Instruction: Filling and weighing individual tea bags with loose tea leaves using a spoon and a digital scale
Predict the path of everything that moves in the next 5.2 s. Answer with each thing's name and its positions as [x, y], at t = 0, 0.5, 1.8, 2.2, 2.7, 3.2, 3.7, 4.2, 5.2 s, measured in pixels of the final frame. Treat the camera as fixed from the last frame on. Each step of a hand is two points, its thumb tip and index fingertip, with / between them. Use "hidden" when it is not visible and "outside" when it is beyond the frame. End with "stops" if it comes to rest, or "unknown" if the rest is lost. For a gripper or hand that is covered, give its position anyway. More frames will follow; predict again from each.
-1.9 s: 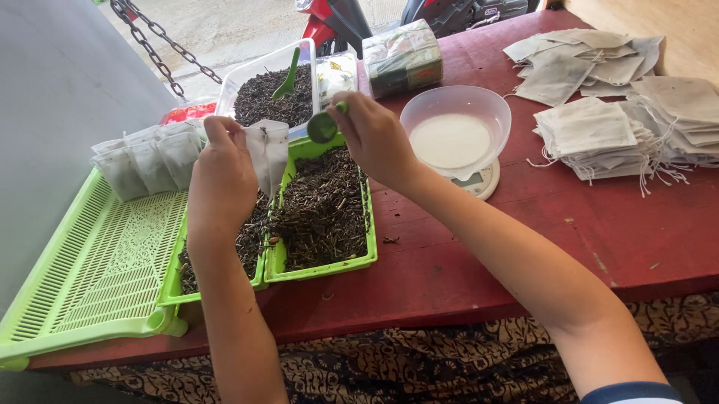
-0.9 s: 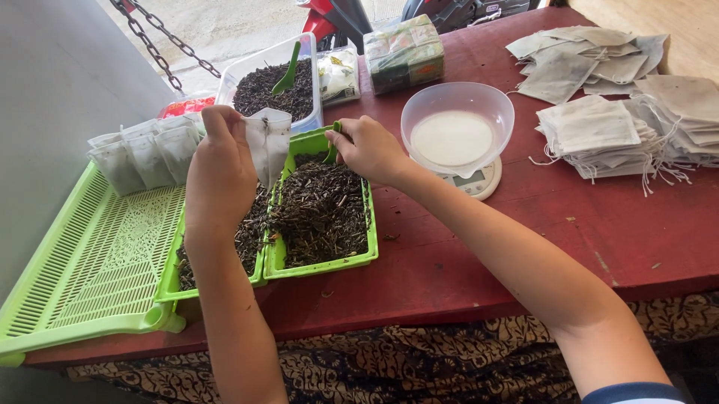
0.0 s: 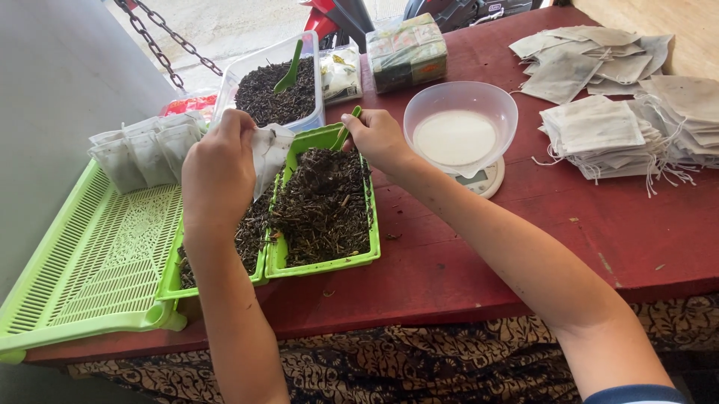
white drawstring tea bag: [268, 154] [276, 164] [278, 179] [284, 175] [284, 170] [286, 170] [284, 171] [285, 171] [300, 174]
green plastic spoon: [340, 137] [337, 142] [337, 129] [329, 140] [320, 143] [323, 137] [324, 140] [323, 138] [315, 139]
left hand: [250, 132]/[250, 128] [259, 150]/[261, 145] [273, 161]/[270, 156] [280, 162]/[278, 157] [279, 155]/[279, 149] [276, 152]/[276, 146] [278, 149]/[281, 142] [286, 151]/[289, 145] [296, 149]/[298, 144]
right hand: [344, 117]/[338, 138] [354, 107]/[347, 125] [356, 100]/[345, 119] [344, 116]/[336, 135] [330, 117]/[324, 133] [345, 110]/[335, 123] [337, 111]/[329, 125] [331, 115]/[324, 129] [311, 123]/[312, 143]

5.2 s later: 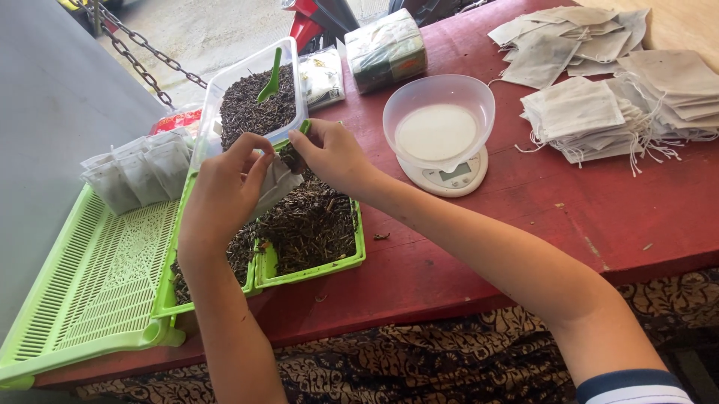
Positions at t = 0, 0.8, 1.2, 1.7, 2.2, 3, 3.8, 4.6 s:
green plastic spoon: [293, 146] [293, 148] [291, 140] [278, 140] [289, 135] [297, 133] [293, 140] [285, 141]
right hand: [288, 131]/[291, 150] [293, 118]/[294, 126] [294, 119]/[292, 124] [276, 130]/[276, 118] [286, 113]/[284, 107] [296, 102]/[298, 101] [287, 114]/[286, 108] [279, 128]/[277, 116]

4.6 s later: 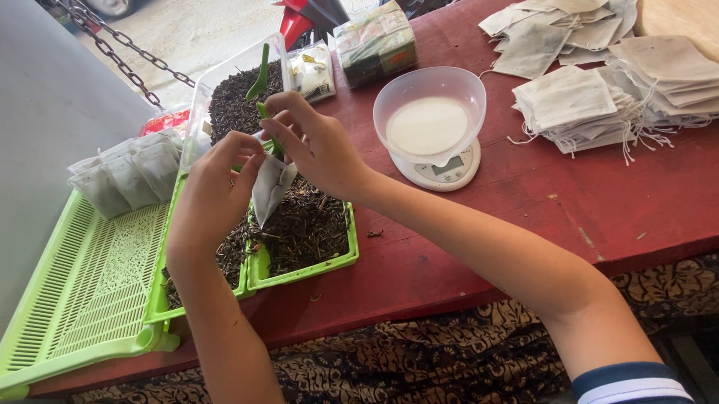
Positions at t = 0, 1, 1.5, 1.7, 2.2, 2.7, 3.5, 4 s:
white drawstring tea bag: [271, 187] [269, 185] [269, 180] [270, 180] [262, 174] [264, 174] [254, 161] [253, 160]
green plastic spoon: [273, 137] [273, 136] [278, 127] [279, 125] [269, 118] [265, 119] [251, 108] [248, 102]
left hand: [263, 156]/[262, 151] [260, 154]/[258, 151] [252, 155]/[252, 151] [254, 157]/[252, 156] [239, 149]/[237, 149] [242, 150]/[239, 149] [226, 143]/[221, 143] [224, 142]/[221, 143]
right hand: [267, 123]/[264, 111] [264, 129]/[268, 113] [281, 104]/[290, 100] [284, 101]/[293, 96] [283, 100]/[291, 91] [280, 104]/[286, 93] [278, 108]/[284, 101] [277, 110]/[284, 100]

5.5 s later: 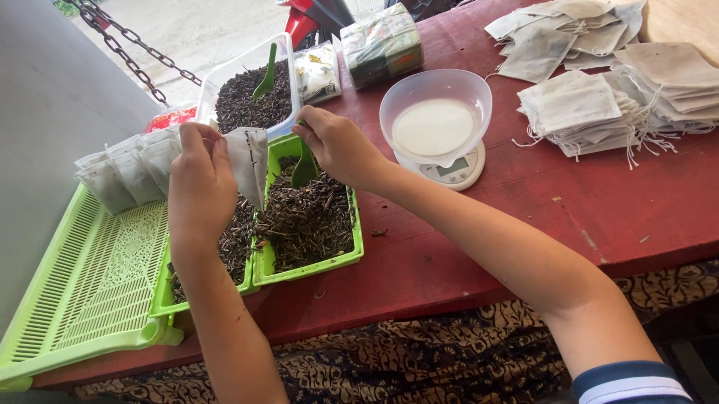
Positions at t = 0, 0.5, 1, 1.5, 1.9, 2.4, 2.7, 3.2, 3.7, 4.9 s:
white drawstring tea bag: [248, 160] [252, 161] [254, 163] [262, 171] [267, 177] [268, 176] [265, 173] [267, 173] [265, 169] [261, 171]
green plastic spoon: [304, 165] [302, 166] [314, 130] [306, 122] [302, 128] [292, 133] [287, 135] [284, 117] [280, 115] [287, 135]
left hand: [218, 142]/[214, 139] [225, 142]/[222, 139] [231, 144]/[226, 145] [247, 151]/[247, 150] [255, 152]/[255, 150] [254, 151]/[253, 147] [252, 153]/[251, 149] [245, 146]/[243, 142] [240, 142]/[237, 143] [245, 144]/[243, 141]
right hand: [295, 129]/[298, 129] [304, 119]/[312, 127] [333, 85]/[338, 98] [343, 73]/[344, 85] [331, 76]/[334, 91] [311, 88]/[308, 98] [303, 98]/[302, 103] [316, 87]/[311, 88] [315, 83]/[314, 87] [308, 91]/[306, 105]

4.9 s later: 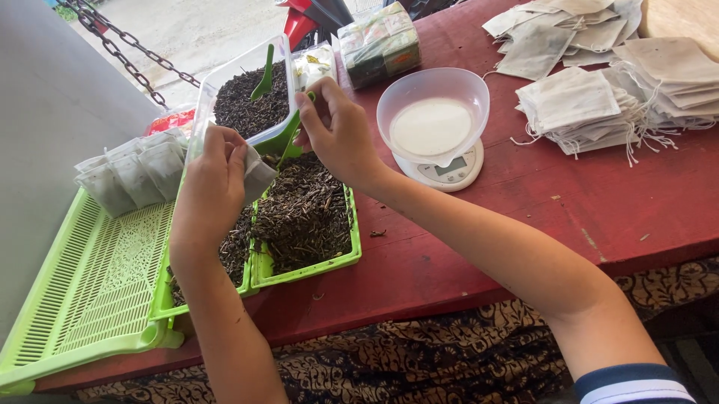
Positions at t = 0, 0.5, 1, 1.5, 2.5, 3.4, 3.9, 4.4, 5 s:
white drawstring tea bag: [257, 175] [272, 180] [264, 174] [242, 167] [253, 173] [232, 131] [249, 125] [240, 119] [237, 128]
green plastic spoon: [281, 139] [291, 129] [277, 119] [301, 153] [295, 185] stops
left hand: [240, 148]/[239, 144] [249, 152]/[249, 150] [236, 149]/[235, 149] [206, 143]/[204, 139] [209, 136]/[206, 134] [188, 127]/[189, 135] [232, 135]/[228, 140] [253, 145]/[236, 151] [253, 145]/[237, 144]
right hand: [303, 94]/[301, 107] [309, 81]/[314, 89] [302, 85]/[309, 89] [318, 100]/[320, 105] [264, 169]/[267, 165] [281, 116]/[281, 118] [260, 163]/[268, 150] [263, 163]/[263, 144] [263, 160]/[262, 147]

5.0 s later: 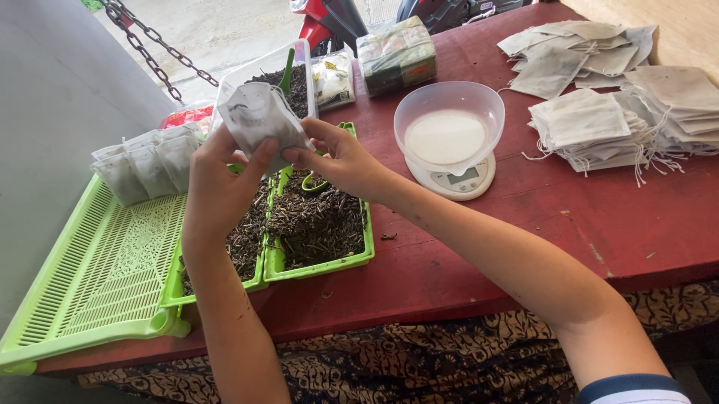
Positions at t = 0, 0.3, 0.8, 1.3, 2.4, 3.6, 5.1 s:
white drawstring tea bag: [264, 123] [264, 130] [275, 127] [263, 124] [296, 118] [286, 172] [284, 154]
left hand: [279, 140]/[263, 138] [275, 139]/[262, 138] [285, 144]/[272, 144] [269, 139]/[257, 138] [287, 149]/[275, 151] [258, 130]/[252, 116] [235, 122]/[233, 126]
right hand: [286, 156]/[285, 144] [279, 152]/[278, 130] [285, 133]/[284, 125] [283, 149]/[281, 141] [305, 112]/[304, 106] [282, 161]/[286, 155] [298, 139]/[302, 138]

